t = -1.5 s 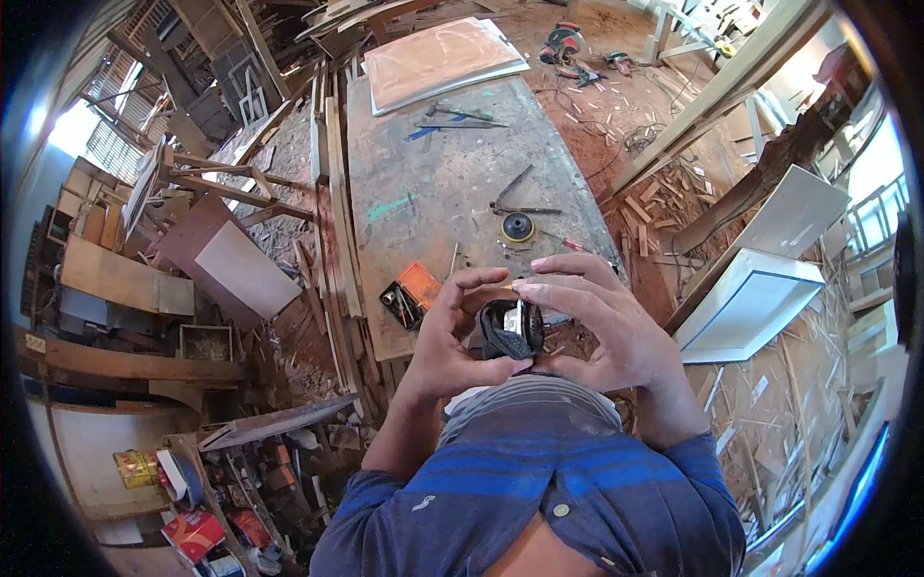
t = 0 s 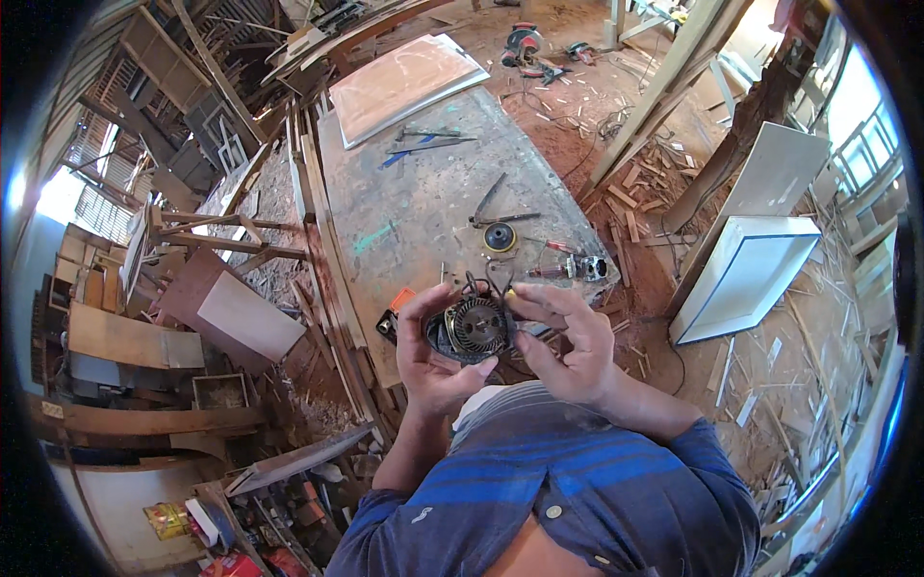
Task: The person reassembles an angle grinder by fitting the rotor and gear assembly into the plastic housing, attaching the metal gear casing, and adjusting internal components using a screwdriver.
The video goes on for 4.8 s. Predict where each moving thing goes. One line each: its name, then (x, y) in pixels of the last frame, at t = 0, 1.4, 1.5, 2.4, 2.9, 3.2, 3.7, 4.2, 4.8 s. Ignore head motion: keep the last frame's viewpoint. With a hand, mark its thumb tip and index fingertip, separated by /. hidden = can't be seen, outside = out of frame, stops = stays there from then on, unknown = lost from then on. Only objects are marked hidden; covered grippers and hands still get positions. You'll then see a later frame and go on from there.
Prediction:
round metal bevel gear assembly: (476, 326) (513, 347) (514, 348) (518, 344) (516, 333) (510, 330) (497, 326) (491, 333) (498, 336)
black rag: (440, 333) (475, 354) (477, 357) (489, 353) (484, 344) (472, 329) (465, 317) (467, 330) (470, 328)
left hand: (492, 359)/(440, 287) (497, 371)/(458, 298) (499, 372)/(462, 302) (506, 363)/(475, 299) (504, 364)/(468, 290) (496, 360)/(460, 279) (487, 354)/(481, 271) (486, 347)/(496, 274) (427, 349)/(510, 279)
right hand: (513, 345)/(522, 290) (523, 381)/(512, 275) (525, 381)/(511, 283) (534, 361)/(501, 313) (531, 351)/(503, 294) (521, 353)/(498, 286) (497, 369)/(488, 281) (482, 381)/(480, 282) (490, 370)/(511, 270)

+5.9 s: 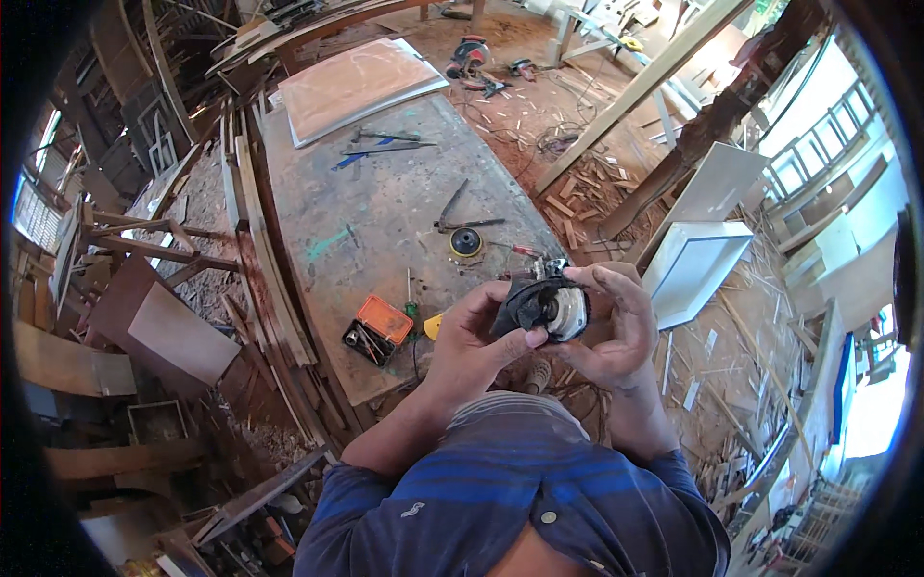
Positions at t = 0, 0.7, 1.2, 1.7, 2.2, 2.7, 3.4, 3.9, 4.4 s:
round metal bevel gear assembly: (564, 312) (525, 349) (536, 364) (534, 374) (519, 376) (519, 360) (509, 353) (525, 347) (517, 349)
black rag: (524, 307) (486, 342) (492, 356) (500, 369) (489, 369) (474, 359) (486, 353) stops
left hand: (540, 340)/(531, 299) (500, 375)/(492, 328) (479, 366)/(483, 340) (481, 371)/(484, 337) (470, 374)/(478, 339) (473, 376)/(472, 330) (501, 391)/(487, 326) (483, 368)/(478, 321) (480, 345)/(483, 332)
right hand: (547, 345)/(599, 263) (499, 386)/(533, 311) (509, 410)/(543, 322) (510, 424)/(535, 334) (502, 427)/(513, 337) (502, 407)/(517, 320) (507, 382)/(524, 310) (509, 389)/(540, 309) (509, 391)/(532, 310)

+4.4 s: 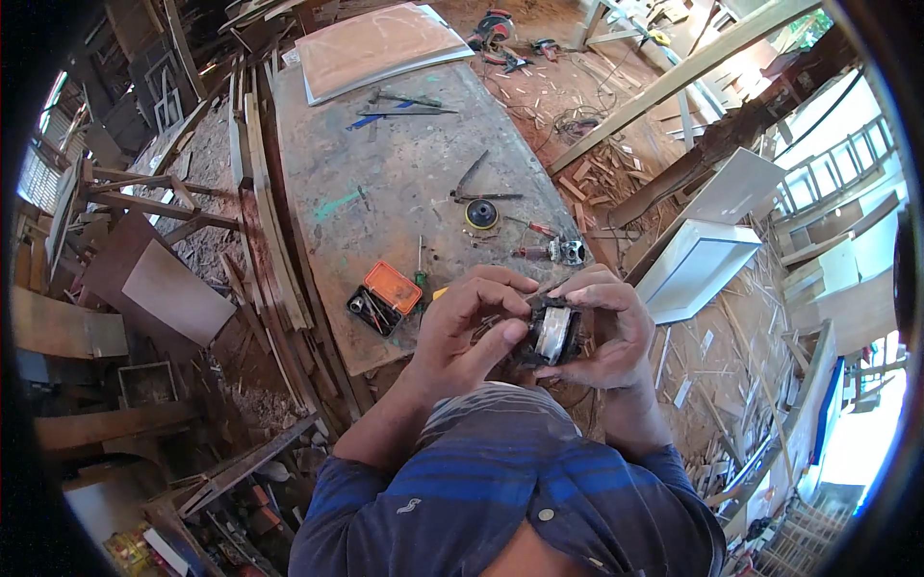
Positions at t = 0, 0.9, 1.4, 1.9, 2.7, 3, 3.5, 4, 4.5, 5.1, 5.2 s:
round metal bevel gear assembly: (554, 332) (568, 311) (556, 306) (563, 322) (557, 331) (562, 339) (594, 275) (494, 253) (465, 260) (466, 250) (466, 250)
black rag: (528, 335) (540, 317) (531, 325) (533, 337) hidden hidden (580, 298) (500, 277) (459, 266) (465, 258) (465, 258)
left hand: (516, 325)/(520, 311) (530, 311)/(529, 295) (518, 321)/(518, 288) (504, 319)/(519, 301) (517, 329)/(498, 283) (522, 337)/(509, 284) (454, 338)/(442, 343) (429, 442)/(422, 448) (459, 479)/(454, 488) (413, 393)/(403, 396) (416, 379)/(407, 380)
right hand: (540, 375)/(575, 293) (550, 360)/(582, 272) (535, 353)/(564, 255) (534, 374)/(556, 274) (529, 378)/(566, 284) (535, 390)/(568, 291) (567, 300)/(589, 256) (487, 266)/(494, 242) (465, 272)/(461, 245) (561, 310)/(565, 315) (563, 318)/(566, 324)

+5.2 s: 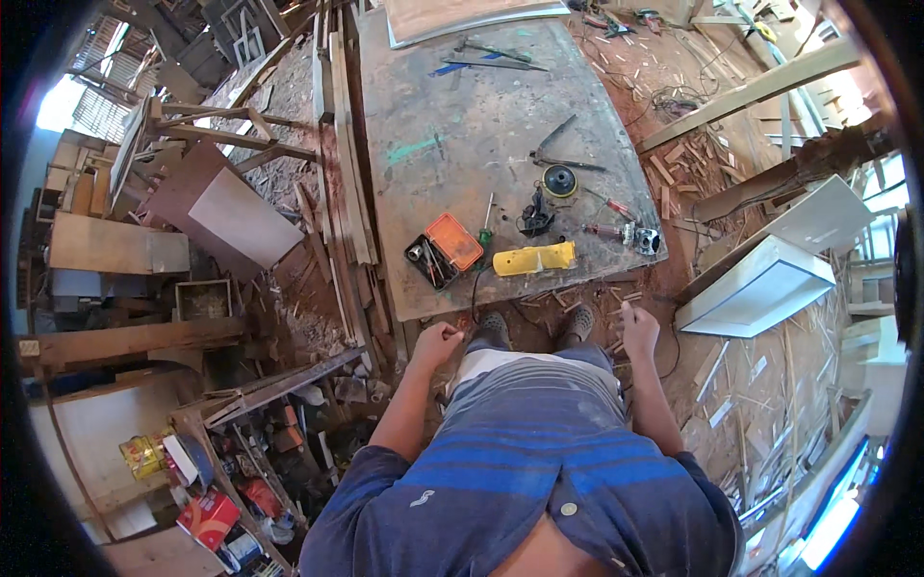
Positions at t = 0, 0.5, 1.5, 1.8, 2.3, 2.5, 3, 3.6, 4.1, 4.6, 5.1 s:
yellow plastic grinder housing: (534, 260) (534, 260) (528, 260) (523, 265) (522, 271) (502, 300) (486, 345) (502, 362) (462, 302) (460, 298) (502, 289)
left hand: (461, 337)/(452, 335) (484, 267)/(506, 272) (526, 281)/(518, 247) (533, 278)/(533, 249) (542, 276)/(501, 239) (522, 295)/(471, 257) (509, 323)/(444, 303) (531, 336)/(463, 309) (400, 297)/(398, 250) (494, 304)/(439, 249) (557, 307)/(510, 263)
right hand: (620, 308)/(622, 314) (505, 305)/(509, 273) (624, 254)/(629, 222) (622, 255)/(626, 217) (624, 245)/(640, 209) (615, 239)/(630, 203) (625, 253)/(635, 215) (622, 252)/(628, 215) (620, 250)/(628, 215) (621, 247)/(627, 219) (607, 243)/(608, 205)

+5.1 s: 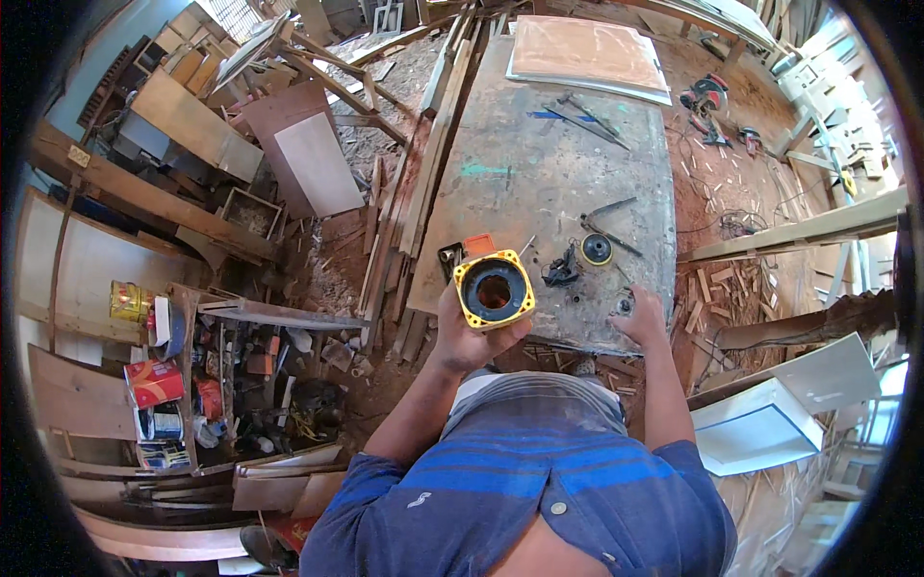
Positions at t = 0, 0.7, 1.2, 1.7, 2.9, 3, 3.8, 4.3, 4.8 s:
yellow plastic grinder housing: (494, 291) (545, 312) (533, 313) (521, 310) (518, 299) (519, 288) (555, 301) (561, 306) (545, 301)
rotor with metal end plate: (624, 304) (589, 297) (550, 300) (537, 306) (537, 296) (533, 287) (587, 292) (594, 300) (579, 298)
left hand: (529, 325)/(509, 274) (566, 341)/(560, 281) (563, 350)/(553, 277) (563, 352)/(553, 274) (550, 346)/(553, 264) (549, 345)/(552, 266) (580, 329)/(569, 258) (586, 344)/(579, 272) (589, 349)/(593, 270)
right hand: (616, 319)/(631, 286) (597, 350)/(621, 225) (550, 344)/(549, 243) (540, 354)/(532, 258) (617, 279)/(603, 199) (617, 254)/(625, 195) (599, 355)/(565, 239) (578, 354)/(555, 260) (564, 347)/(543, 259)

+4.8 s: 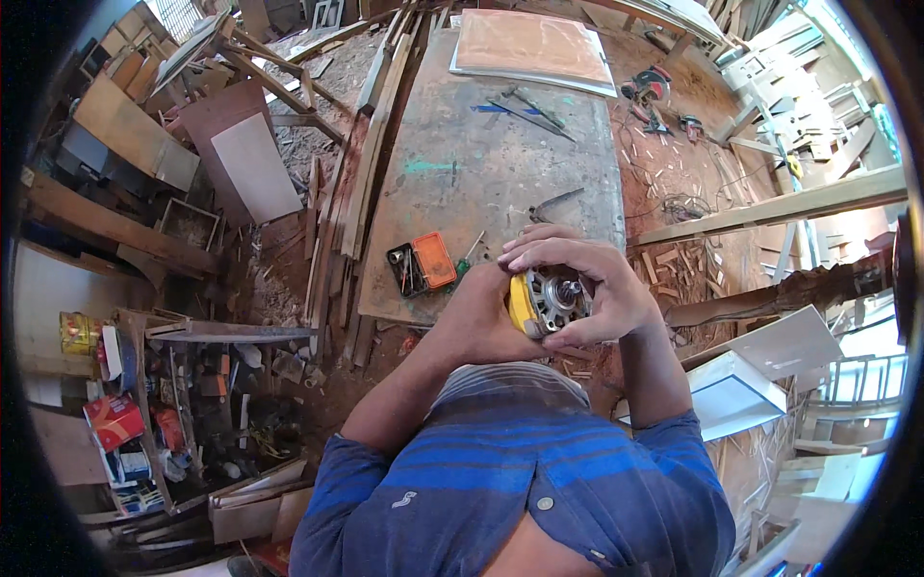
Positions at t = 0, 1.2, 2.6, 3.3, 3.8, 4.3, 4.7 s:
yellow plastic grinder housing: (521, 304) (508, 322) (500, 314) (497, 308) (500, 308) (493, 311) (499, 323)
rotor with metal end plate: (556, 299) (524, 321) (526, 309) (527, 304) (528, 305) (516, 308) (521, 321)
left hand: (572, 349)/(566, 270) (537, 369)/(543, 285) (538, 338)/(543, 268) (533, 329)/(541, 262) (540, 332)/(546, 259) (536, 339)/(534, 258) (537, 349)/(531, 274)
right hand: (549, 350)/(519, 263) (544, 379)/(518, 276) (557, 339)/(545, 310) (572, 290)/(617, 297) (562, 331)/(548, 300) (567, 343)/(571, 277) (545, 355)/(517, 275)

